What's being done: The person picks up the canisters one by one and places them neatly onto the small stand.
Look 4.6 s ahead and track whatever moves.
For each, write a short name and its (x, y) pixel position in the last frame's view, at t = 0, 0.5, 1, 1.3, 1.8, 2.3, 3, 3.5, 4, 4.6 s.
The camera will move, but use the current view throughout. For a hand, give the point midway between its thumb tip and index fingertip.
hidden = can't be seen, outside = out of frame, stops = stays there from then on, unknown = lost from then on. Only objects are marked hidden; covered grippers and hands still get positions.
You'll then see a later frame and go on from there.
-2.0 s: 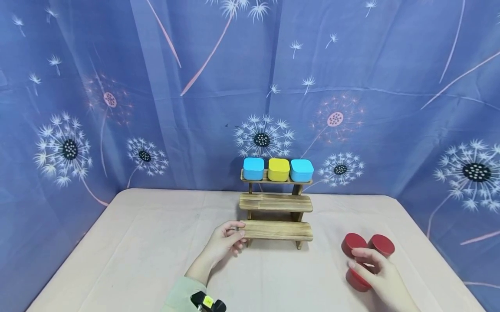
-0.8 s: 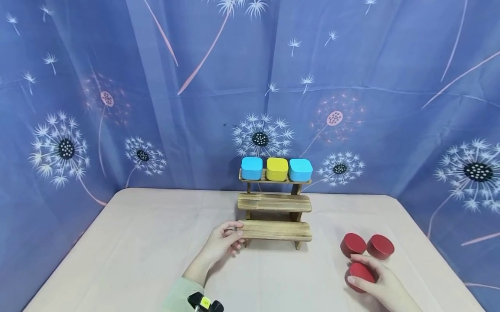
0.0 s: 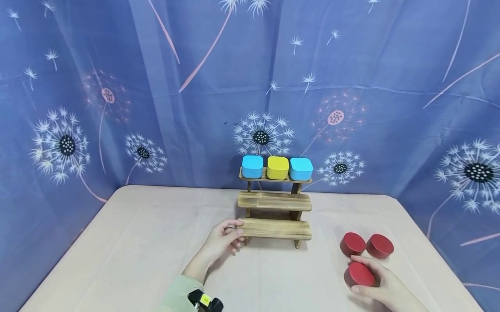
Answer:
round red canister: (359, 276) (359, 276) (358, 274) (358, 273) (356, 270) (351, 265) (344, 257) (340, 250) (336, 244) (330, 237)
right hand: (355, 270) (356, 271) (355, 269) (356, 268) (354, 264) (348, 258) (343, 251) (338, 245) (332, 239) (327, 233)

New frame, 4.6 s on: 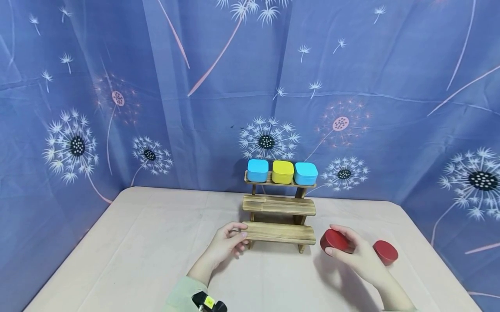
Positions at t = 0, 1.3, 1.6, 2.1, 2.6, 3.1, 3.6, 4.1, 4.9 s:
round red canister: (334, 242) (322, 231) (319, 230) (315, 225) (313, 222) (306, 217) (300, 215) (296, 211) (287, 209)
right hand: (331, 237) (319, 228) (316, 227) (312, 222) (309, 217) (302, 214) (297, 210) (293, 207) (284, 205)

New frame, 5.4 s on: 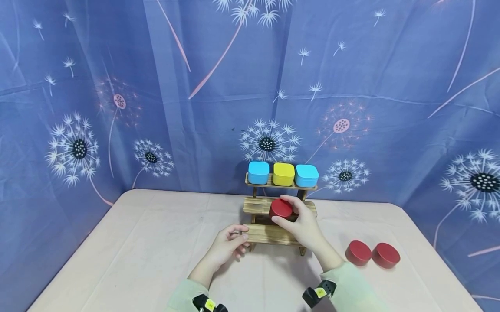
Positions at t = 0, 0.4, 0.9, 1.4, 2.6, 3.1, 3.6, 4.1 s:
round red canister: (281, 210) (278, 209) (277, 208) (276, 207) (272, 203) stops

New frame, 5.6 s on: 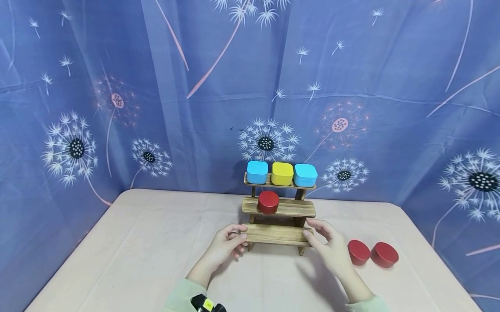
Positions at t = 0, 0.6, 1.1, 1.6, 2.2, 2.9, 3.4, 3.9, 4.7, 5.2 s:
right hand: (308, 226) (318, 230) (325, 231) (335, 233) (342, 234) (351, 234) (356, 233) (355, 235) (346, 247) (347, 248)

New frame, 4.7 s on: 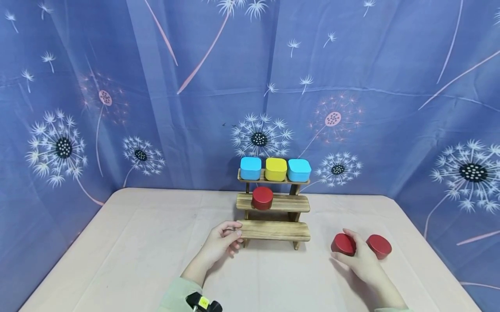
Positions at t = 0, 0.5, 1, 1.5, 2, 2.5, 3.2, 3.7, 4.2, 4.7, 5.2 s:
round red canister: (343, 245) (343, 246) (342, 245) (339, 242) (337, 238) (335, 232) (329, 225) (321, 220) (313, 215) (304, 212) (298, 207)
right hand: (340, 241) (342, 242) (341, 241) (339, 238) (338, 232) (337, 227) (332, 221) (326, 216) (318, 213) (310, 210) (304, 206)

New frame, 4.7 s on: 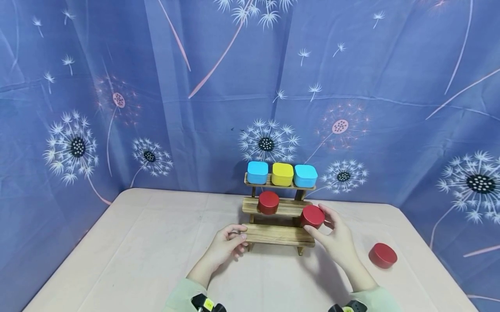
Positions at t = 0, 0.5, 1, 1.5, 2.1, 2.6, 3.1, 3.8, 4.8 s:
round red canister: (268, 203) (268, 203) (268, 203) (268, 203) (268, 203) (263, 202) (258, 202) stops
round red canister: (312, 217) (305, 212) (302, 210) (296, 208) (289, 206) (284, 205) stops
right hand: (316, 215) (310, 211) (308, 209) (303, 209) (296, 207) (290, 206) (285, 206) (289, 204) (299, 214)

